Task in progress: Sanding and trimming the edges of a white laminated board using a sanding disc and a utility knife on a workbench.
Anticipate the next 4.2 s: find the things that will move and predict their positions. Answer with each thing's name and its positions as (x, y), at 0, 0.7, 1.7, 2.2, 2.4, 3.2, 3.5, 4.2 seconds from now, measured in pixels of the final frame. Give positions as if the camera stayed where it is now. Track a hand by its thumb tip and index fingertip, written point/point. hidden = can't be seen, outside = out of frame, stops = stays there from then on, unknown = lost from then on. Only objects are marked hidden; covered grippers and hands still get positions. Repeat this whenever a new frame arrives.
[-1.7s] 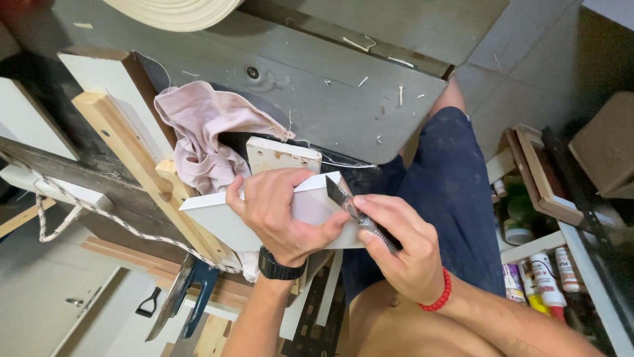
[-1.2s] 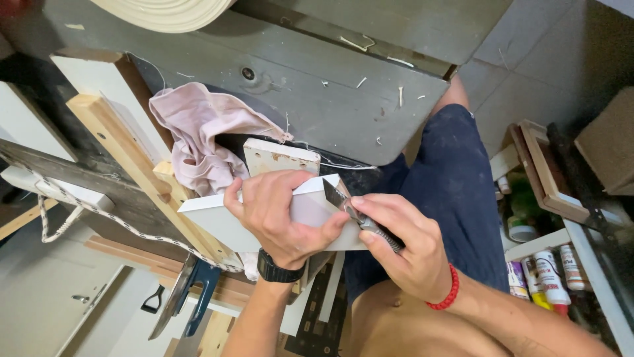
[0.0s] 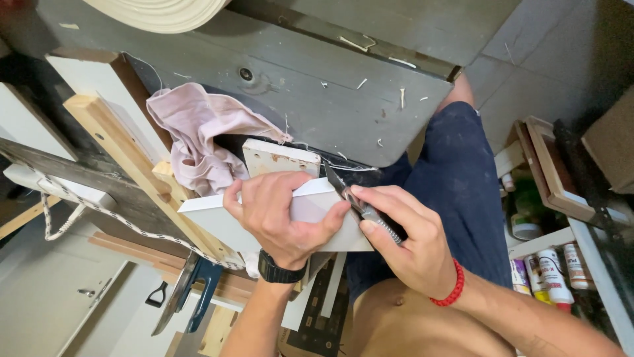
white laminated board: (272, 219) (274, 217) (275, 217) (274, 217) (274, 217) (261, 244) (255, 250) (265, 234)
utility knife: (367, 210) (370, 216) (370, 216) (367, 208) (367, 211) (452, 240) (413, 235) (388, 222)
left hand: (347, 202)/(313, 184) (353, 211)/(312, 185) (354, 208)/(313, 184) (355, 205)/(312, 184) (354, 205)/(311, 184) (346, 222)/(324, 197) (237, 246)/(206, 222) (194, 240)/(187, 227)
right hand: (364, 221)/(357, 193) (369, 227)/(359, 201) (370, 225)/(359, 198) (368, 221)/(356, 194) (368, 221)/(355, 194) (419, 261)/(414, 230) (397, 238)/(377, 245) (369, 231)/(356, 228)

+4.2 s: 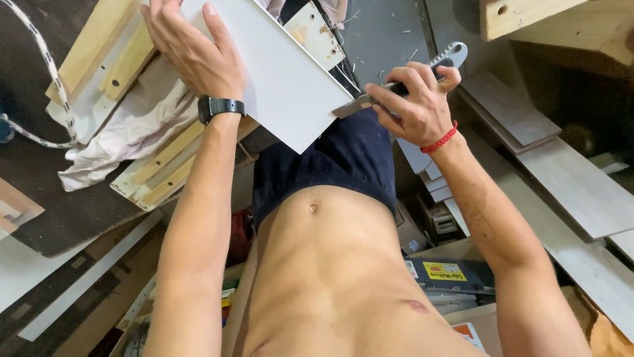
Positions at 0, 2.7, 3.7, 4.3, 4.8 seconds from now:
white laminated board: (263, 67) (253, 58) (261, 62) stops
utility knife: (401, 85) hidden (398, 74) (376, 111) (349, 124)
left hand: (202, 7)/outside (187, 16)/outside (195, 4)/outside (218, 2)/outside (223, 12)/outside
right hand: (378, 93)/(367, 89) outside (374, 84)/(368, 72) (357, 124)/(348, 114) (329, 139)/(319, 122)

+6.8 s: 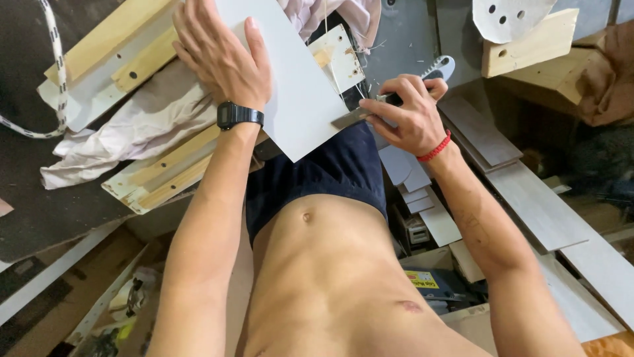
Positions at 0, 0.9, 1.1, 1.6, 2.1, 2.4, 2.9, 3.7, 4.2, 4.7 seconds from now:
white laminated board: (282, 69) (284, 69) (283, 69) (281, 71) (280, 67) (277, 68) (275, 67) (273, 66) (270, 65) (267, 65)
utility knife: (394, 97) (391, 88) (389, 85) (381, 73) (381, 67) (378, 56) (373, 50) (364, 34) (361, 29) (339, 1)
left hand: (248, 17)/outside (247, 19)/outside (244, 19)/outside (239, 23)/outside (237, 20)/outside (233, 21)/outside (238, 22)/outside (238, 26)/outside stops
right hand: (367, 109)/(362, 105) (362, 99)/(358, 93) (360, 96)/(356, 91) (354, 88)/(350, 80) (351, 77)/(347, 71) (346, 67)/(341, 64) (344, 66)/(338, 62) (332, 51)/(327, 45) (329, 41)/(322, 34) (316, 16)/(310, 10)

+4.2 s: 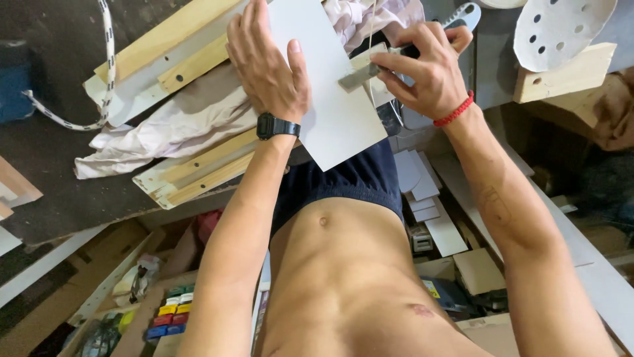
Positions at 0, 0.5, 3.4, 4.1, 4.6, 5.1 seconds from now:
utility knife: (409, 50) (391, 21) outside (477, 57) stops
round sanding disc with holes: (563, 27) (563, 27) (563, 27) (563, 27) (561, 13) (376, 137)
left hand: (293, 41)/outside (294, 42)/outside (295, 38)/outside (309, 35)/outside (311, 36)/outside (309, 27)/outside
right hand: (377, 59)/(372, 52) (368, 35)/(363, 29) outside (537, 31)/(585, 20) (538, 34)/outside (363, 156)/(377, 118)

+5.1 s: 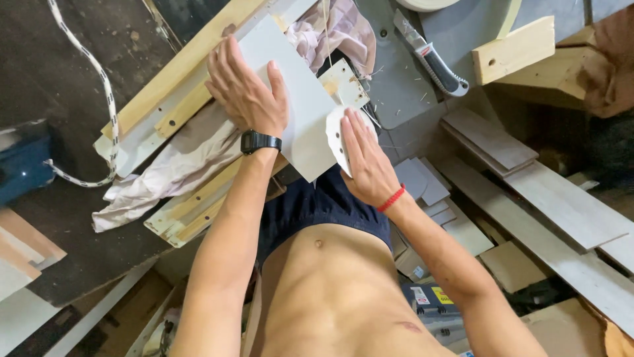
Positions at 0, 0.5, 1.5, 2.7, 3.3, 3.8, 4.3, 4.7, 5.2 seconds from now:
white laminated board: (291, 99) (290, 96) (288, 96) (283, 93) (277, 87) (271, 81) (270, 87) (271, 84) (274, 82)
round sanding disc with holes: (349, 139) (358, 148) (362, 147) (336, 90) (314, 65) (299, 44) (280, 26) (299, 49) (294, 39)
left hand: (268, 56)/(229, 33) (266, 55)/(227, 34) (264, 53)/(225, 36) (247, 58)/(206, 41) (247, 55)/(207, 38) stops
right hand: (343, 160)/(344, 121) (354, 162)/(347, 127) (370, 153)/(346, 130) (330, 114)/(317, 90) (309, 81)/(291, 52) (290, 74)/(275, 40) (267, 56)/(255, 18) (283, 65)/(267, 34) (283, 71)/(270, 35)

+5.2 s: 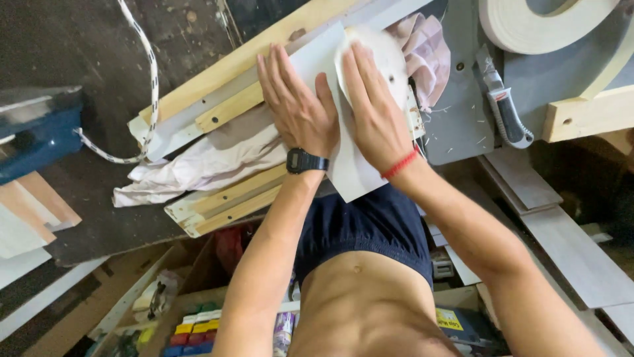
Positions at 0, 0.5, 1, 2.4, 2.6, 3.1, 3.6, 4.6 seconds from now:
white laminated board: (339, 111) (336, 115) (339, 118) (338, 114) (341, 114) (343, 115) (351, 120) (356, 126)
round sanding disc with holes: (371, 71) (402, 141) (370, 57) (403, 132) (375, 66) (388, 92) (469, 217) (462, 209)
left hand: (319, 76)/(279, 50) (314, 76)/(278, 50) (311, 79)/(279, 52) (314, 77)/(283, 50) (316, 77)/(286, 50) (317, 78)/(288, 51) (346, 82)/(308, 40) (413, 199)/(413, 199)
right hand: (349, 100)/(348, 63) (382, 151)/(373, 121) (349, 88)/(336, 53) (382, 147)/(376, 115) (353, 101)/(345, 63) (368, 124)/(359, 91) (459, 238)/(467, 211) (456, 228)/(464, 203)

